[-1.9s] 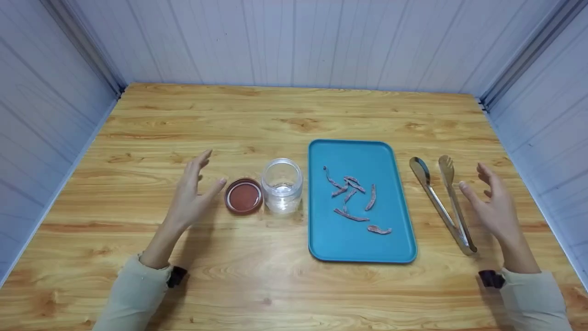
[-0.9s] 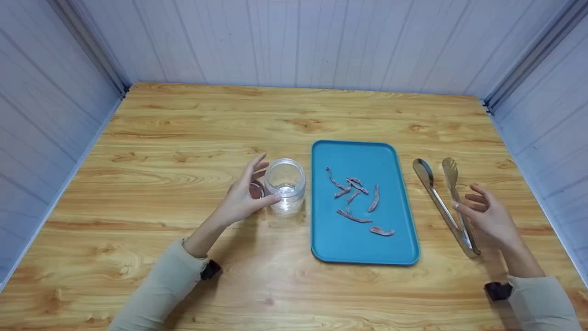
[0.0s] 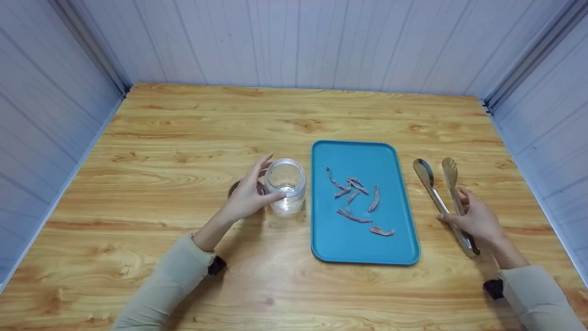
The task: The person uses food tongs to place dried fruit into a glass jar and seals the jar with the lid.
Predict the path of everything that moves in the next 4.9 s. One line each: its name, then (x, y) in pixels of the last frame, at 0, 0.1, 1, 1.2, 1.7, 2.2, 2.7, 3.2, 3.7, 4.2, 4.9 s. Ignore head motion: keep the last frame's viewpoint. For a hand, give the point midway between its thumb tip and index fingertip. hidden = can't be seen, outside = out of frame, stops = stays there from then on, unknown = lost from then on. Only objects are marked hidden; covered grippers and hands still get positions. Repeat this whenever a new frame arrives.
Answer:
metal food tongs: (448, 203) (448, 204) (455, 190) (449, 186) (449, 185) (436, 195) (420, 199) (417, 202) (414, 203) (415, 202) (423, 184)
curved dried fruit strip: (376, 200) (376, 200) (376, 200) (376, 200) (376, 200) (376, 200) (376, 200) (376, 200) (386, 202) (389, 201) (395, 185)
right hand: (446, 199) (448, 199) (457, 197) (456, 195) (457, 193) (447, 201) (429, 207) (425, 209) (424, 210) (424, 207) (432, 192)

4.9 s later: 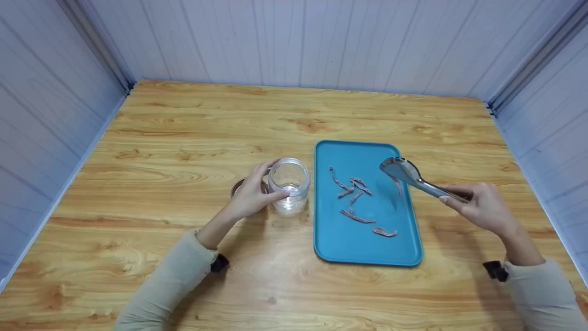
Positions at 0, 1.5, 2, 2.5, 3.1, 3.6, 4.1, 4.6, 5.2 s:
metal food tongs: (427, 186) (360, 163) (336, 162) (327, 165) (353, 159) (392, 164) (410, 182) (415, 199) (412, 203)
curved dried fruit strip: (399, 186) (330, 165) (306, 167) (298, 171) (290, 186) stops
right hand: (436, 193) (373, 169) (348, 166) (338, 168) (366, 164) (403, 171) (423, 190) (429, 205) (423, 209)

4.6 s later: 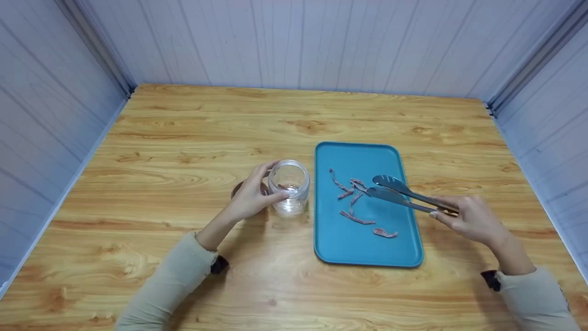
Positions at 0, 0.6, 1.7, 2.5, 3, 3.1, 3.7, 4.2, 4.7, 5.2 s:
metal food tongs: (414, 200) (412, 204) (412, 205) (418, 193) (415, 183) (412, 183) (388, 178) (360, 180) (349, 181) (368, 170)
thin dried fruit strip: (361, 188) (361, 188) (362, 189) (365, 175) (356, 165) (352, 164) (325, 164) (296, 170) hidden hidden
right hand: (428, 206) (423, 209) (423, 210) (430, 202) (428, 190) (425, 189) (402, 183) (372, 182) (362, 183) (380, 174)

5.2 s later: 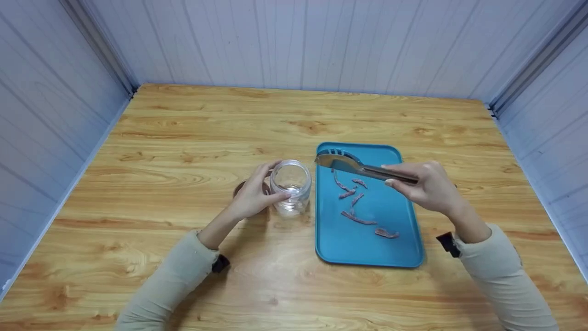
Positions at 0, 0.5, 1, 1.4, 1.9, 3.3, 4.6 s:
metal food tongs: (369, 170) (395, 167) (406, 176) (406, 185) (403, 192) (401, 195) (400, 175)
short dried fruit strip: (360, 183) (360, 183) (360, 183) (360, 183) (360, 183) (358, 183) (347, 160)
right hand: (382, 175) (409, 174) (418, 185) (417, 193) (413, 198) (409, 200) (412, 181)

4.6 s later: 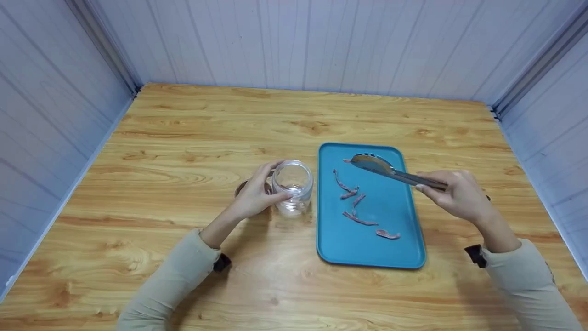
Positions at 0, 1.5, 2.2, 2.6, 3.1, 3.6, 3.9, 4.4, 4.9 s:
metal food tongs: (401, 176) (344, 181) (375, 170) (387, 175) (387, 185) (380, 188) (378, 189) stops
short dried fruit strip: (349, 161) (291, 180) hidden hidden hidden hidden hidden hidden hidden
right hand: (413, 182) (356, 184) (387, 176) (399, 181) (397, 190) (392, 195) (390, 195) stops

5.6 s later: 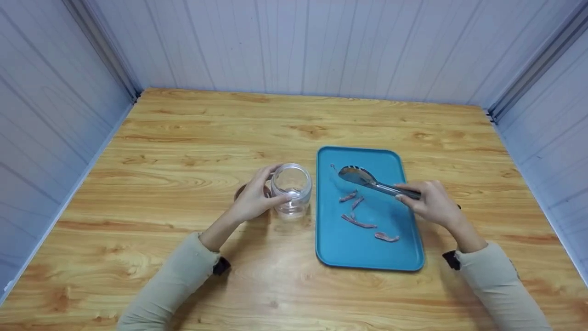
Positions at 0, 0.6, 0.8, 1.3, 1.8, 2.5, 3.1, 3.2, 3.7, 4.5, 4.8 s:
metal food tongs: (382, 187) (381, 177) (376, 176) (361, 177) (346, 182) (362, 175) (387, 177) (389, 180) (391, 192) (380, 202) (377, 200)
wavy dried fruit strip: (338, 173) (332, 161) (326, 161) (309, 164) (294, 171) hidden hidden hidden hidden hidden hidden
right hand: (392, 191) (392, 181) (388, 181) (374, 182) (359, 185) (376, 181) (400, 185) (403, 187) (404, 198) (391, 204) (389, 204)

